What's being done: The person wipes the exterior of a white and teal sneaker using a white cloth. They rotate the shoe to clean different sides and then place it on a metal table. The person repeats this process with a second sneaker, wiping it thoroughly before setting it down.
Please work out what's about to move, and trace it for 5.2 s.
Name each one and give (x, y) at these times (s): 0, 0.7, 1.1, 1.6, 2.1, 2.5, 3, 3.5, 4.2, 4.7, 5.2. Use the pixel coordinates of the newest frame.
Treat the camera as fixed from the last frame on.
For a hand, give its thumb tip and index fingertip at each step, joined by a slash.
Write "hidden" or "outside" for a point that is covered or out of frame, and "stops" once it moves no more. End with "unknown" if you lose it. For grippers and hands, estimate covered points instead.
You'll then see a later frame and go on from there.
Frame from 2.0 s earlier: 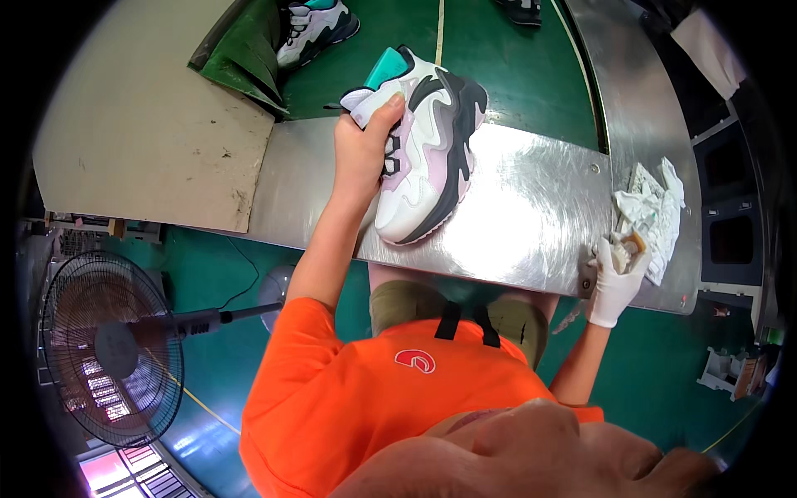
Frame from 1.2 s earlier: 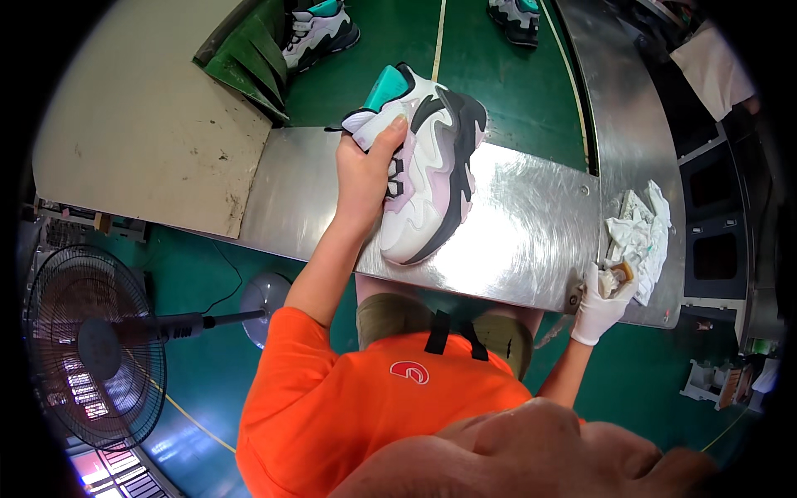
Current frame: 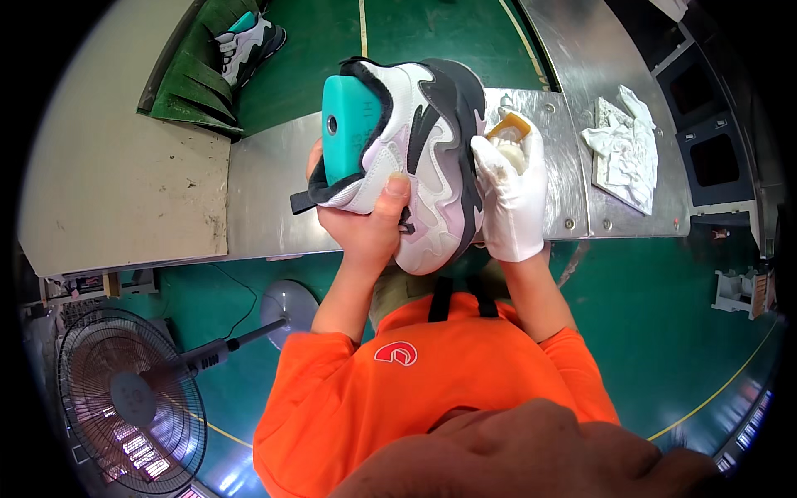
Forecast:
white, lilac and black sneaker on teal last: (411, 159) (419, 157) (425, 154) (369, 107) (285, 45) (272, 61) stops
white, lilac and black sneaker on teal last: outside outside outside outside outside outside outside (438, 178) (434, 187) (424, 198) (422, 197)
green-tipped syringe with white cloth and amber grip: (508, 134) (512, 134) (511, 131) (569, 150) (619, 209) (617, 216) (609, 193) (618, 212) (563, 176) (583, 196) (584, 213)
left hand: (404, 177)/(335, 133) (420, 169)/(350, 124) (419, 158)/(353, 117) (342, 75)/(325, 70) (267, 23)/(233, 8) outside (446, 4)/outside (401, 228)/(421, 229) (403, 236)/(422, 238) (411, 250)/(432, 247) (417, 259)/(445, 255)
right hand: (478, 143)/(500, 118) (476, 145)/(503, 120) (483, 143)/(504, 117) (535, 158)/(578, 127) (593, 210)/(623, 195) (589, 222)/(621, 198) (584, 191)/(615, 172) (608, 224)/(609, 201) (632, 214)/(565, 190) (637, 240)/(583, 201) (637, 264)/(577, 220)

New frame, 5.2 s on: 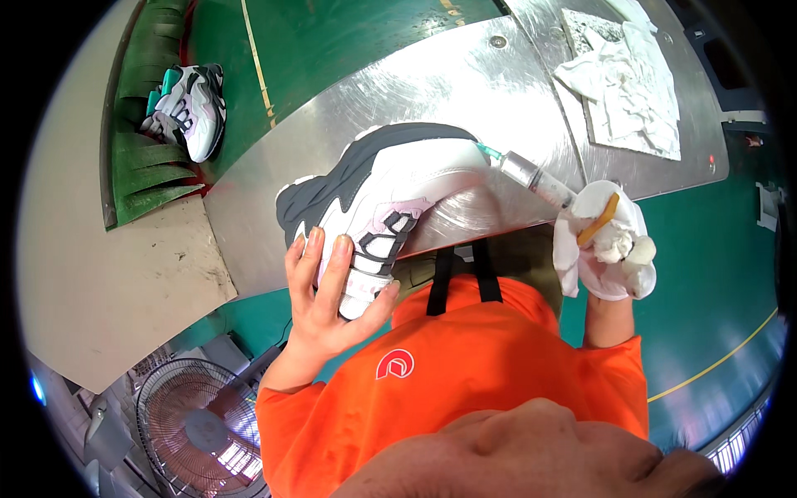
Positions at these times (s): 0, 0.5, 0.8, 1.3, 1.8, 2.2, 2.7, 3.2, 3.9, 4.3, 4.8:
white, lilac and black sneaker on teal last: (377, 199) (374, 192) (379, 193) (381, 192) (381, 169) (359, 129) (357, 130) (334, 148) (304, 161) (327, 142) (335, 145)
green-tipped syringe with white cloth and amber grip: (563, 197) (559, 214) (556, 215) (552, 225) (538, 205) (497, 151) (495, 164) (525, 152) (283, 99) (336, 83) (375, 94)
left hand: (377, 281)/(392, 284) (375, 277)/(391, 279) (375, 276)/(395, 280) (378, 277)/(396, 281) (345, 267)/(369, 248) (307, 198)/(307, 131) (365, 65)/(403, 37) (396, 73)/(411, 49) (188, 122)/(212, 78) (213, 111)/(244, 93) (223, 108)/(261, 94)
right hand: (642, 280)/(559, 201) (633, 310)/(551, 213) (633, 315)/(552, 215) (624, 334)/(552, 219) (542, 307)/(530, 217) (487, 251)/(487, 168) (479, 263)/(485, 180) (553, 303)/(528, 169) (378, 179)/(306, 102) (372, 102)/(366, 78) (439, 109)/(400, 100)

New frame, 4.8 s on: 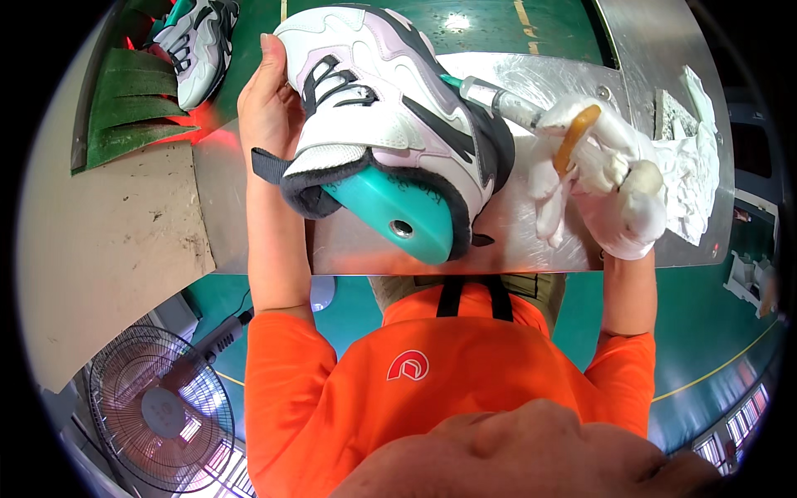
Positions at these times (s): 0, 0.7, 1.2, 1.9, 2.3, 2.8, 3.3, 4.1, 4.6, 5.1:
white, lilac and black sneaker on teal last: (386, 124) (387, 118) (268, 1) outside stops
white, lilac and black sneaker on teal last: outside outside outside outside hidden (431, 196) (431, 188) (429, 207) (432, 202) (434, 202)
green-tipped syringe with white cloth and amber grip: (529, 115) (551, 138) (647, 192) (644, 185) (641, 172) (629, 285) (601, 271) (628, 262) (622, 279) (614, 294)
left hand: (266, 39)/(316, 36) (274, 42)/(315, 39) (190, 30)/(210, 27) unknown
right hand: (631, 197)/(528, 122) (657, 218)/(558, 132) (606, 196)/(652, 170) (584, 212)/(629, 182) (593, 191)/(632, 160) (660, 361)/(630, 277) (664, 374)/(601, 251) (659, 348)/(621, 262) (657, 362)/(611, 272) (591, 383)/(611, 302)

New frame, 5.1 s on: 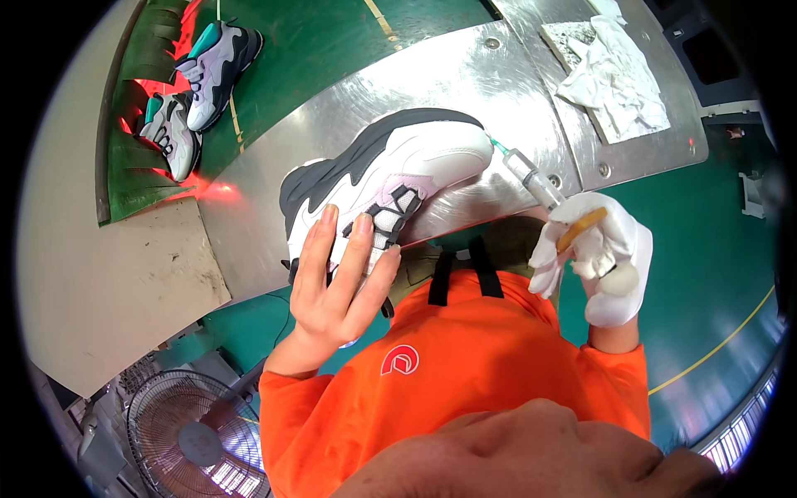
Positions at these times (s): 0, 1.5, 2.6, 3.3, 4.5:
white, lilac and black sneaker on teal last: (380, 187) (386, 194) (382, 109) (375, 115) (230, 174)
green-tipped syringe with white cloth and amber grip: (553, 199) (554, 212) (504, 149) (499, 169) (303, 69)
left hand: (374, 251)/(384, 244) (388, 255)/(399, 250) (342, 166)/(334, 119) (428, 70)/(439, 62) (191, 103)/(217, 74)
right hand: (573, 307)/(553, 209) (577, 317)/(554, 217) (494, 244)/(493, 167) (484, 252)/(489, 187) (379, 128)/(307, 86)

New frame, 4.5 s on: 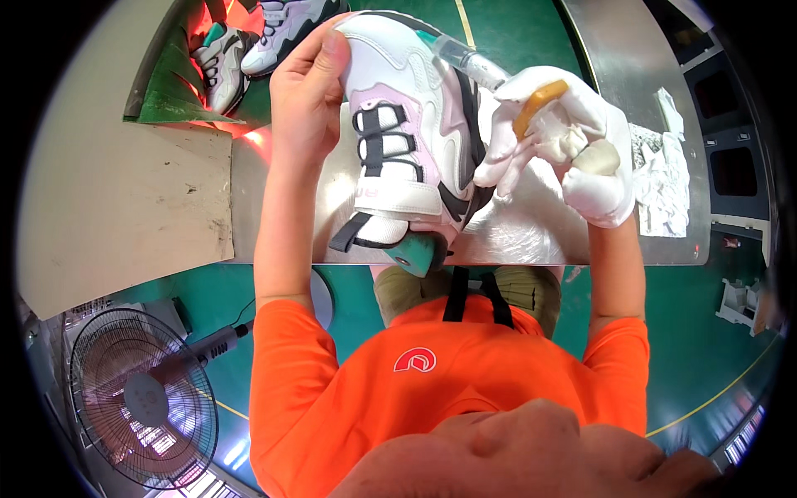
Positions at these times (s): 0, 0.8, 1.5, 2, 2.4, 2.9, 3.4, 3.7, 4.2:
white, lilac and black sneaker on teal last: (405, 137) (395, 143) (399, 125) (581, 349) (607, 366) (452, 47) (337, 14) outside (281, 34)
green-tipped syringe with white cloth and amber grip: (504, 85) (490, 123) (579, 108) (744, 106) (743, 96) (635, 193) (644, 212) stops
left hand: (328, 33)/(357, 20) (310, 61)/(352, 65) (346, 39)/(354, 32) (645, 195)/(620, 54) (657, 205)/(667, 86) outside (293, 31)/(289, 45) (372, 17)/outside outside
right hand: (548, 174)/(494, 98) (550, 169)/(494, 128) (643, 172)/(587, 105) unknown

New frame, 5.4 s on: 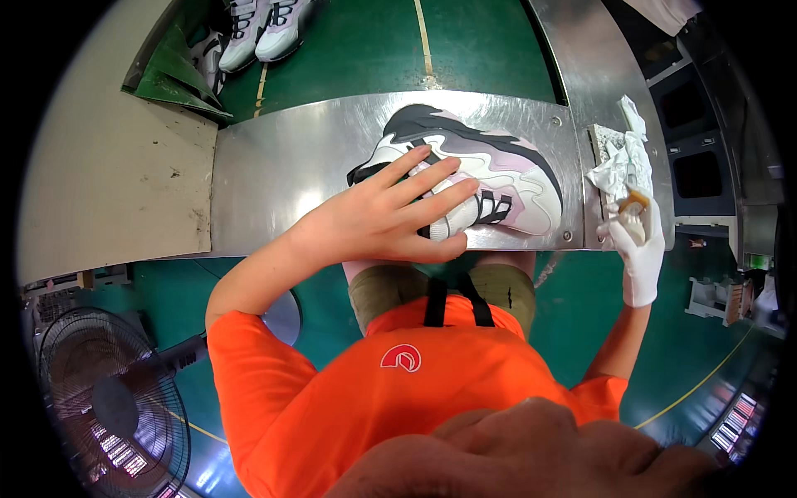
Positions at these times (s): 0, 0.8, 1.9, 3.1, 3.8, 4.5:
white, lilac and black sneaker on teal last: (467, 174) (426, 135) (456, 141) (495, 172) (497, 188) (498, 193)
green-tipped syringe with white cloth and amber grip: (633, 202) (530, 141) (543, 142) (598, 183) (599, 212) (600, 226)
left hand: (436, 227)/(458, 229) (452, 207)/(464, 208) (448, 207)/(469, 205) (434, 197)/(454, 192) (454, 243)/(488, 230) (457, 248)/(487, 242)
right hand: (605, 220)/(620, 192) (620, 176)/(543, 143) (619, 151)/(555, 154) (656, 208)/(592, 192) (648, 249)/(587, 215) (641, 267)/(591, 228)

